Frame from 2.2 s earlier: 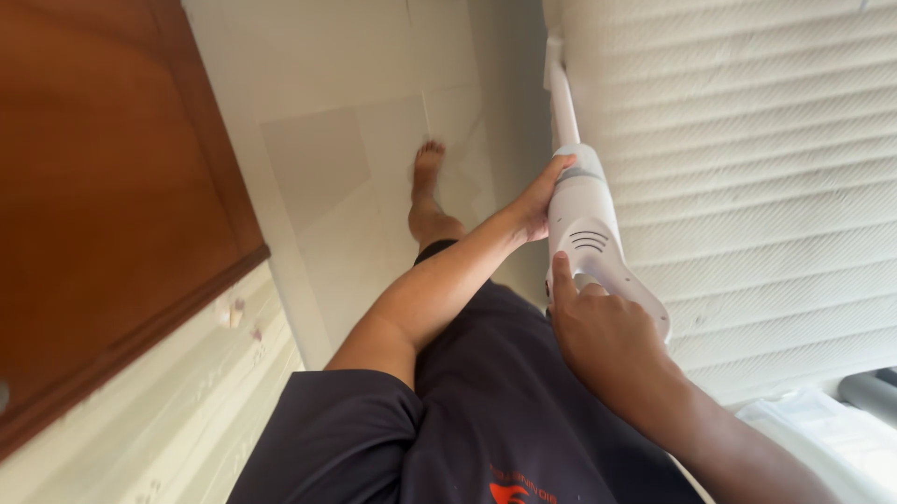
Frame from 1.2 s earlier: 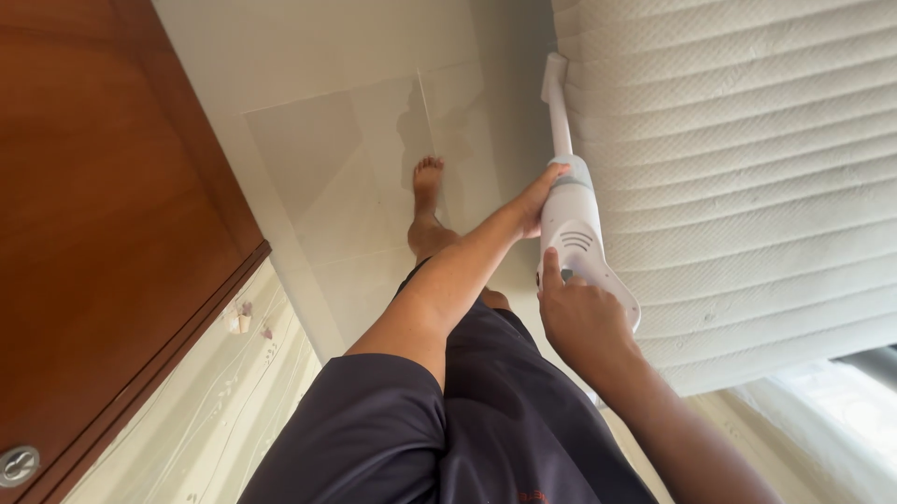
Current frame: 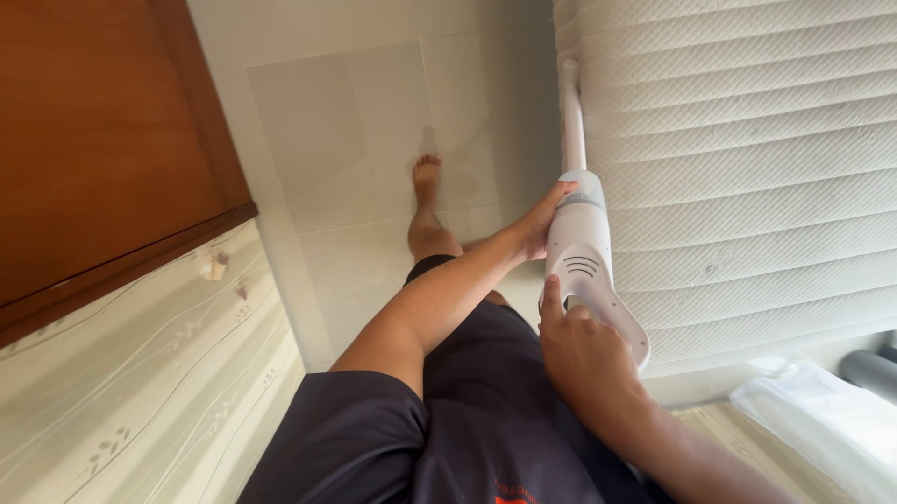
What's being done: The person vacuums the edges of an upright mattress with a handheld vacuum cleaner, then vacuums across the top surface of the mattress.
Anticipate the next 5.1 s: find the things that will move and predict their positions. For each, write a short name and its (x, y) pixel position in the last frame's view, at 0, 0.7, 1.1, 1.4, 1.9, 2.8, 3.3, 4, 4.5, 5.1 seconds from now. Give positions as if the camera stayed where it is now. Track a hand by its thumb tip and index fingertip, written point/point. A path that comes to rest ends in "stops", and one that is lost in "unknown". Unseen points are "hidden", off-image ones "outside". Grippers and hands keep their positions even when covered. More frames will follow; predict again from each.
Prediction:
white handheld vacuum cleaner: (580, 199) (609, 153) (662, 69) outside outside outside outside outside outside outside
left hand: (575, 182)/(597, 207) (627, 147)/(574, 114) (676, 80)/(608, 35) outside outside outside outside outside outside outside
right hand: (560, 328)/(555, 277) (621, 309)/(657, 253) (658, 219)/(690, 175) outside outside outside outside outside outside outside

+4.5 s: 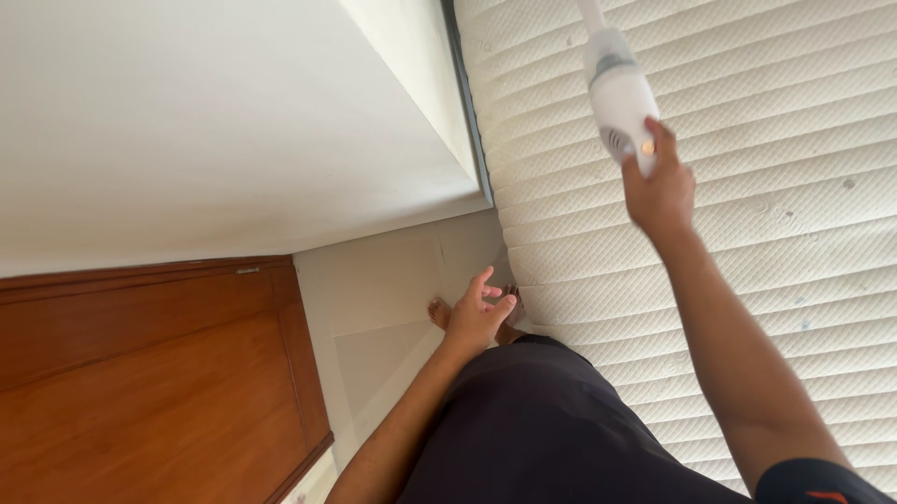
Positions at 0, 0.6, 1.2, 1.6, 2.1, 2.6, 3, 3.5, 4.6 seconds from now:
white handheld vacuum cleaner: (611, 66) (638, 73) (670, 307) (668, 223) (706, 46) outside (707, 210) (708, 271) outside
left hand: (512, 300)/(489, 269) (542, 293)/(515, 261) (558, 294)/(534, 260) (552, 293)/(527, 259) (533, 291)/(509, 259) (542, 292)/(516, 261) (564, 291)/(542, 256) (581, 289)/(558, 253) (692, 95)/(709, 24)
right hand: (629, 153)/(652, 119) (659, 161)/(682, 124) (681, 414)/(704, 392) (666, 318)/(690, 298) (713, 135)/(741, 105) (770, 79)/(800, 33) (711, 305)/(736, 286) (710, 371)/(734, 350) (761, 45)/(800, 13)

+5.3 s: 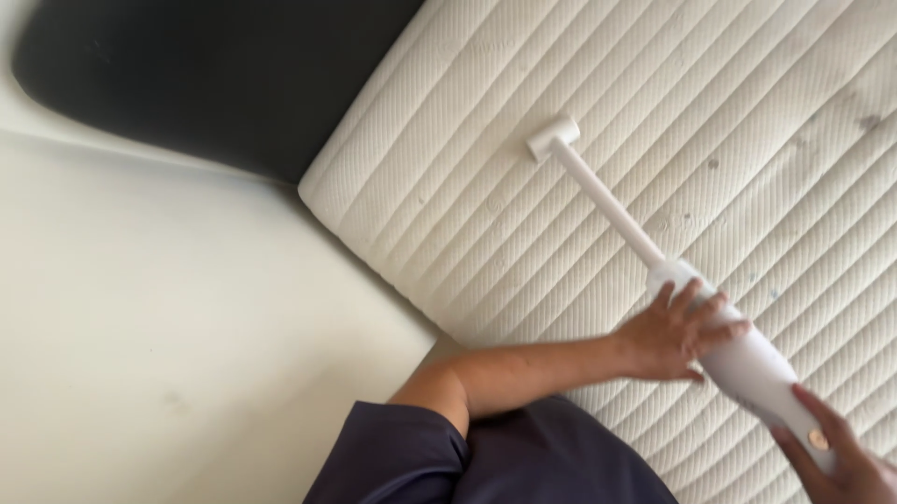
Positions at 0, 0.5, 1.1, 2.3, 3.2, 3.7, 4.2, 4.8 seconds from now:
white handheld vacuum cleaner: (690, 300) (611, 170) (568, 51) (638, 173) (584, 33) (643, 191) (631, 152) outside
left hand: (703, 386)/(750, 329) (627, 231)/(646, 159) (592, 124)/(595, 39) (639, 221)/(670, 172) (574, 99)/(606, 26) (647, 247)/(682, 198) (624, 198)/(664, 158) (600, 52)/outside
right hand: (775, 429)/(801, 385) (656, 253)/(676, 218) (614, 120)/(635, 87) (676, 274)/(702, 243) (609, 107)/(635, 72) (682, 305)/(708, 270) (651, 254)/(681, 224) (627, 62)/(656, 26)

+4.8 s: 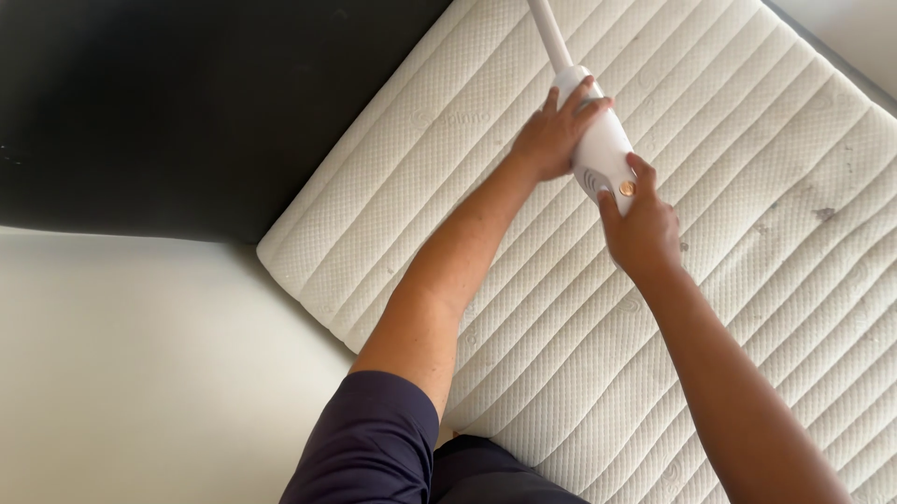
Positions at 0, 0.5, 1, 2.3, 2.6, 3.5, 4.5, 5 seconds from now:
white handheld vacuum cleaner: (583, 104) (613, 208) (637, 354) (631, 95) (663, 232) (665, 108) (693, 269) (675, 298)
left hand: (576, 156)/(608, 99) (607, 267)/(643, 215) (624, 396)/(675, 372) (614, 137)/(653, 91) (642, 267)/(693, 237) (649, 154)/(687, 108) (671, 313)/(724, 281) (648, 335)/(703, 310)
right hand: (605, 194)/(633, 158) (635, 314)/(664, 282) (657, 478)/(688, 447) (640, 179)/(671, 154) (667, 335)/(695, 311) (666, 197)/(696, 176) (689, 387)/(724, 364) (660, 413)/(688, 387)

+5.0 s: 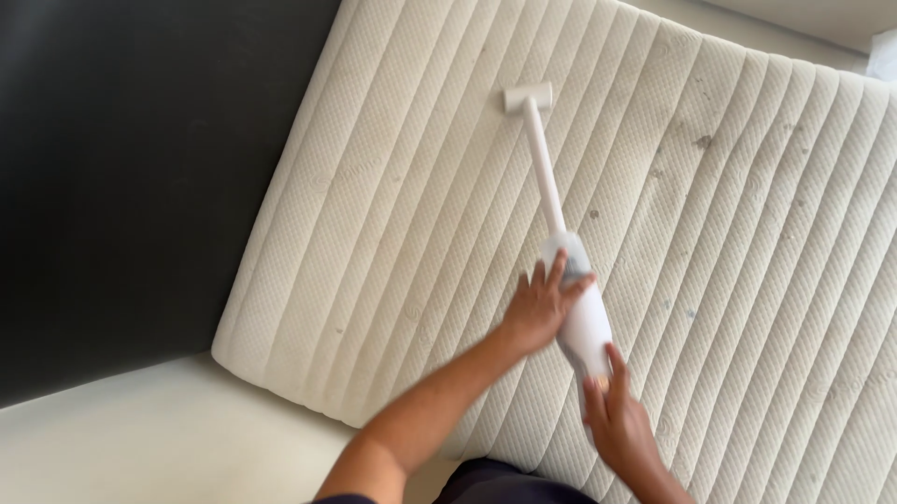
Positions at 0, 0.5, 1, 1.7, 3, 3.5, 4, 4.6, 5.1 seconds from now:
white handheld vacuum cleaner: (570, 270) (555, 128) (564, 179) (600, 444) outside (610, 433) (562, 405) outside outside
left hand: (560, 312)/(596, 273) (552, 174)/(580, 128) (558, 227)/(589, 178) (600, 493)/(628, 458) outside (625, 463)/(630, 429) (586, 414)/(580, 387) outside outside
right hand: (589, 381)/(611, 347) (566, 211)/(590, 188) (579, 265)/(603, 238) outside outside outside/(706, 492) (666, 494)/(658, 443) outside outside

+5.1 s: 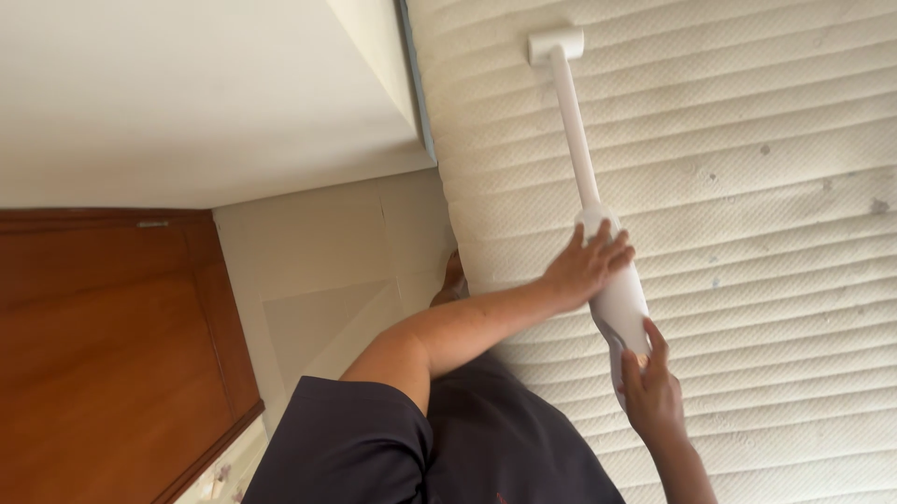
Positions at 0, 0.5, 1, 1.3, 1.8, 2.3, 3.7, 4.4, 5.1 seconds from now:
white handheld vacuum cleaner: (604, 248) (588, 161) (577, 336) (572, 400) (519, 280) (503, 234) (569, 285) (616, 343) (623, 420)
left hand: (596, 281)/(634, 248) (580, 199)/(615, 160) (566, 363)/(606, 335) (564, 435)/(598, 405) (511, 310)/(548, 282) (498, 269)/(529, 230) (554, 304)/(597, 286) (595, 361)/(645, 338) (611, 444)/(649, 431)
right hand: (630, 354)/(651, 326) (606, 255)/(633, 228) (598, 457)/(609, 436) outside/(630, 484) (532, 392)/(558, 359) (515, 342)/(544, 308) (576, 392)/(604, 363) (631, 460)/(638, 446) outside

